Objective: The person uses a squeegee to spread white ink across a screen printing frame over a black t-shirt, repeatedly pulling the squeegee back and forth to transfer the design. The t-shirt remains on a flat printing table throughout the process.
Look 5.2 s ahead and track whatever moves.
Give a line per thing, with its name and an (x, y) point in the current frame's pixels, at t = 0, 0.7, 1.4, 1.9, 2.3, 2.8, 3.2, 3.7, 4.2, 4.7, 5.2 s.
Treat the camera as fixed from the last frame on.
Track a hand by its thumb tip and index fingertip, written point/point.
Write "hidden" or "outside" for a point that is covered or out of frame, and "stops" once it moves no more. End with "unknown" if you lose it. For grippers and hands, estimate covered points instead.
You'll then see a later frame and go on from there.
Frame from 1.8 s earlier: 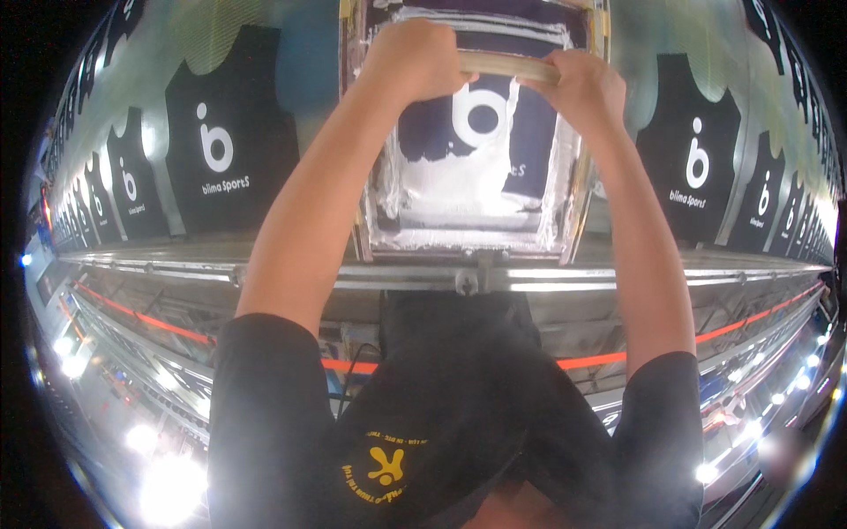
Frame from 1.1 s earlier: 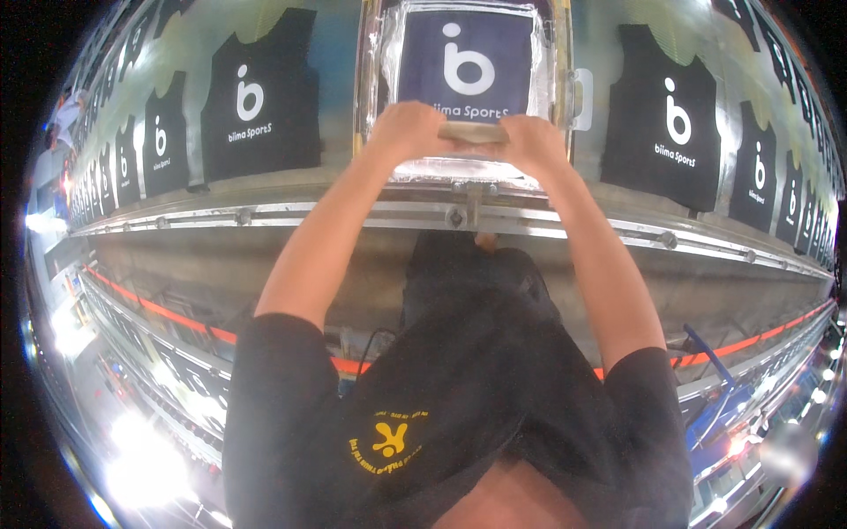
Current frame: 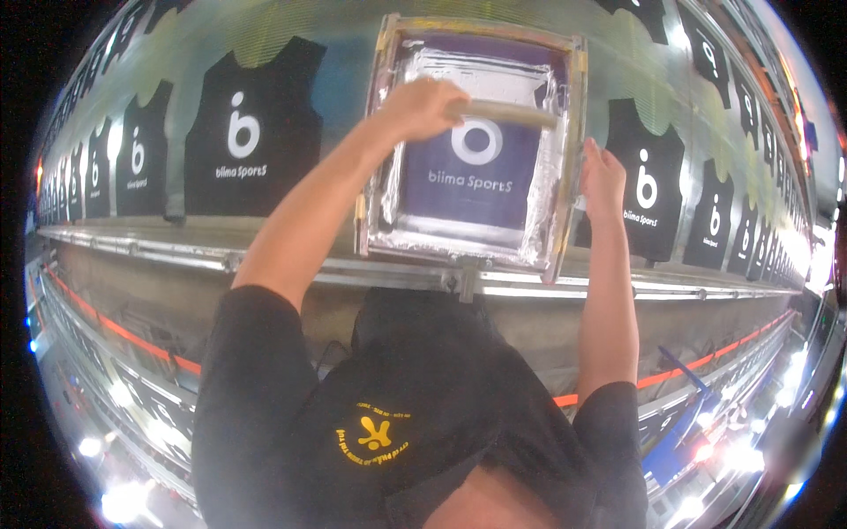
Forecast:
wooden squeegee with orange blade: (487, 112) (324, 218) (238, 88) (260, 56) (235, 166) (210, 177) (251, 68) (235, 207) (223, 141) (256, 78) (238, 219)
screen printing frame: (474, 145) (324, 134) (255, 121) (248, 136) stops
left hand: (463, 124)/(466, 100) (294, 231)/(309, 202) (214, 105)/(226, 91) (242, 71)/(226, 68) (220, 181)/(212, 162) (190, 190)/(188, 167) (231, 82)/(217, 80) (213, 221)/(211, 197) (212, 157)/(204, 153) (238, 93)/(224, 92) (220, 234)/(216, 211)
right hand: (588, 140)/(587, 159) (464, 113)/(468, 112) (349, 105)/(366, 98) (273, 76)/(303, 60) (265, 172)/(276, 171) (236, 186)/(246, 184) (272, 79)/(290, 70) (267, 214)/(271, 213) (244, 149)/(265, 143) (279, 87)/(298, 76) (257, 234)/(276, 219)

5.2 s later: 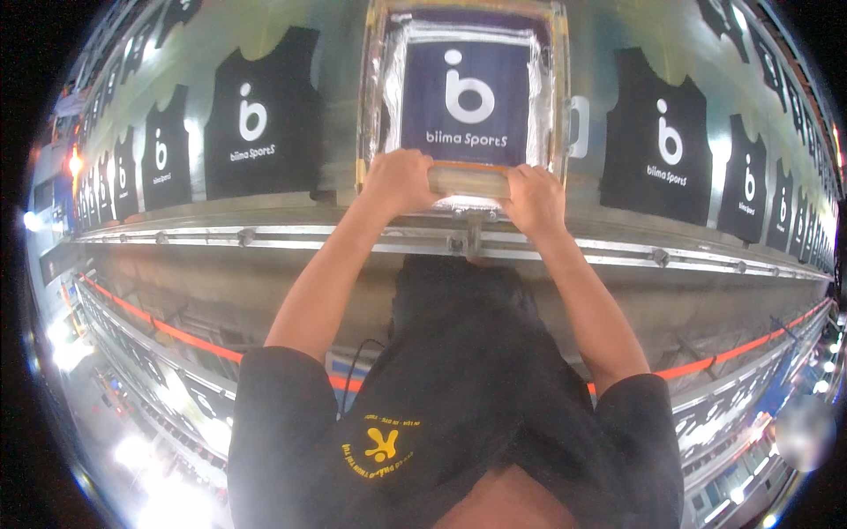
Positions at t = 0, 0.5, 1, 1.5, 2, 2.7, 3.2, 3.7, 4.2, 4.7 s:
wooden squeegee with orange blade: (464, 181) (482, 117) (485, 32) (464, 175) (334, 179) (258, 90) (263, 62) (271, 144) (259, 127) (272, 56)
screen printing frame: (466, 97) (466, 97) (473, 96) (468, 100) (346, 94) (293, 109) (277, 118) stops
left hand: (443, 197)/(427, 174) (454, 125)/(455, 119) (469, 44)/(461, 35) (450, 189)/(456, 165) (316, 191)/(327, 171) (242, 102)/(246, 97) (255, 78)/(243, 80) (258, 157)/(252, 149) (249, 140)/(239, 140) (261, 70)/(252, 67)
right hand: (492, 197)/(512, 183) (599, 112)/(598, 121) (588, 100)/(583, 116) (593, 78)/(590, 91) (449, 66)/(462, 61) (344, 95)/(359, 83) (271, 61)/(292, 38) (297, 145)/(300, 136) (276, 131)/(290, 120) (286, 60)/(305, 47)

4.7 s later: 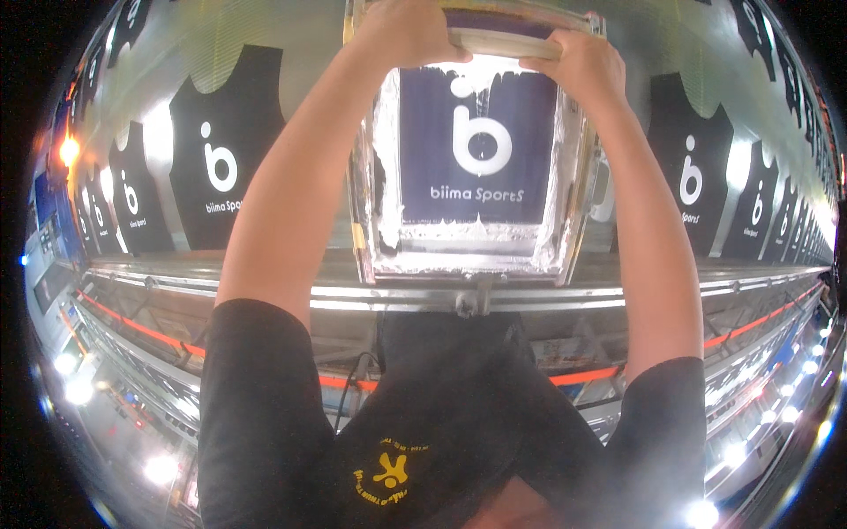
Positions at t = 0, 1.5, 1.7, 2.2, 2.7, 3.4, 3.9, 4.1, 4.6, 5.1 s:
wooden squeegee with orange blade: (487, 44) (483, 101) (477, 201) (475, 249) (502, 64) (486, 203) (395, 240) (320, 242) (262, 249) (242, 243)
screen printing frame: (476, 139) (476, 139) (476, 139) (476, 139) (478, 136) (476, 150) (374, 151) (299, 155) (243, 158) (234, 171)
left hand: (466, 59)/(427, 46) (454, 114)/(427, 97) (449, 219)/(431, 195) (457, 242)/(467, 229) (465, 70)/(467, 67) (487, 228)/(470, 190) (382, 250)/(390, 227) (309, 253)/(312, 231) (254, 268)/(253, 242) (236, 263)/(230, 245)
right hand: (523, 64)/(549, 56) (517, 114)/(541, 103) (510, 215)/(532, 204) (626, 191)/(621, 184) (606, 146)/(598, 158) (628, 135)/(619, 148) (555, 118)/(561, 105) (442, 112)/(455, 100) (322, 135)/(336, 119) (381, 119)/(402, 105)

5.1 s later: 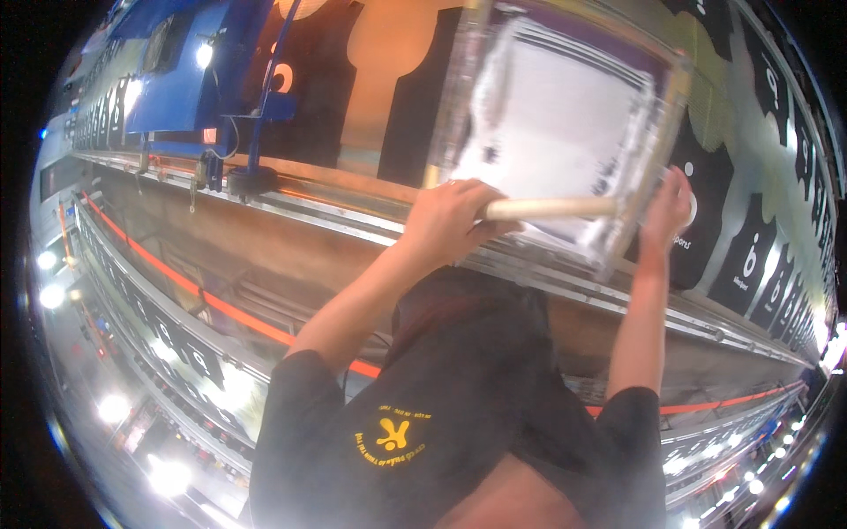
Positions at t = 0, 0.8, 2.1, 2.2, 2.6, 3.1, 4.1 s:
wooden squeegee with orange blade: (532, 209) (672, 322) (677, 391) (676, 390) (682, 391) (711, 390) (635, 433)
screen printing frame: (559, 132) (690, 361) (671, 421) (669, 422) (672, 425) (701, 421) (621, 496)
left hand: (503, 227)/(496, 203) (687, 303)/(659, 310) (695, 386)/(667, 371) (694, 387)/(668, 369) (699, 384)/(670, 374) (727, 387)/(703, 379) (643, 453)/(634, 409)
right hand: (672, 172)/(676, 167) (675, 492)/(679, 493) (630, 507)/(628, 503) (626, 510)/(624, 505) (629, 515)/(626, 511) (655, 502)/(654, 500) (673, 463)/(675, 451)

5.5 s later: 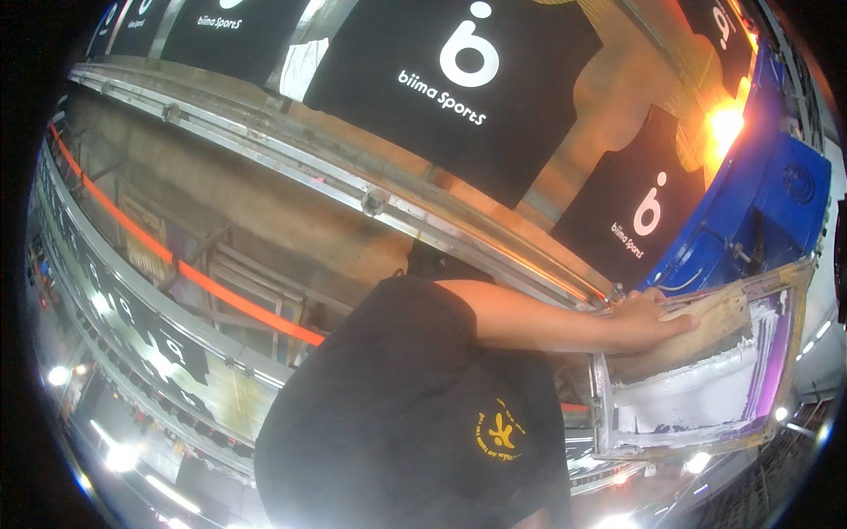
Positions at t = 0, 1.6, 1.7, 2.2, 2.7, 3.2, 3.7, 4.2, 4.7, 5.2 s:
wooden squeegee with orange blade: (675, 333) (602, 202) (602, 197) (640, 205) (631, 174) (650, 156) (685, 208) (689, 182) (663, 209) (631, 268)
screen printing frame: (695, 373) (652, 229) (651, 228) (641, 221) (641, 217) stops
left hand: (694, 328)/(662, 325) (618, 190)/(596, 181) (618, 188)/(595, 177) (643, 221)/(623, 208) (628, 191)/(613, 184) (646, 173)/(635, 159) (676, 204)/(681, 195) (676, 171)/(667, 150) (652, 207)/(648, 187) (618, 263)/(613, 246)
right hand: (677, 471)/(677, 468) (695, 269)/(693, 265) (695, 268)/(693, 264) (687, 256)/(689, 254) (687, 253)/(686, 252) (687, 253)/(687, 254) (684, 252)/(687, 252) (709, 219)/(722, 216) (668, 229)/(678, 229) (640, 285)/(652, 285)

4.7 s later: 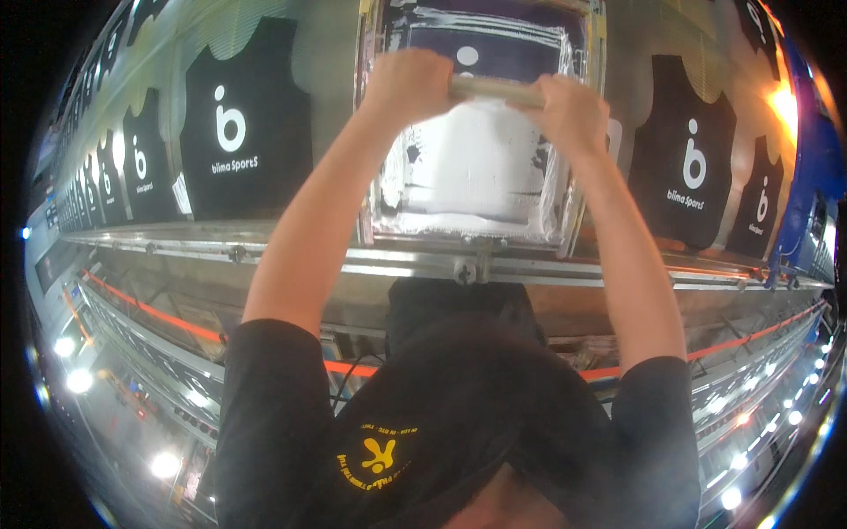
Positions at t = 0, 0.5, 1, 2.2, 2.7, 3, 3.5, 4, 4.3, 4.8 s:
wooden squeegee with orange blade: (482, 90) (471, 190) (489, 16) (488, 50) (482, 72) (470, 207) (491, 173) (512, 43) (504, 15) (487, 135)
left hand: (460, 100)/(437, 85) (445, 194)/(424, 181) (477, 28)/(441, 17) (467, 65)/(433, 53) (462, 81)/(434, 66) (448, 207)/(431, 192) (486, 209)/(447, 176) (497, 65)/(465, 39) (480, 25)/(473, 10) (469, 160)/(464, 130)
right hand: (515, 106)/(538, 95) (508, 201)/(526, 193) (515, 30)/(545, 24) (511, 68)/(543, 62) (506, 88)/(537, 78) (498, 215)/(522, 206) (489, 195)/(523, 179) (617, 115)/(619, 122) (618, 110)/(614, 116) (634, 93)/(627, 98)

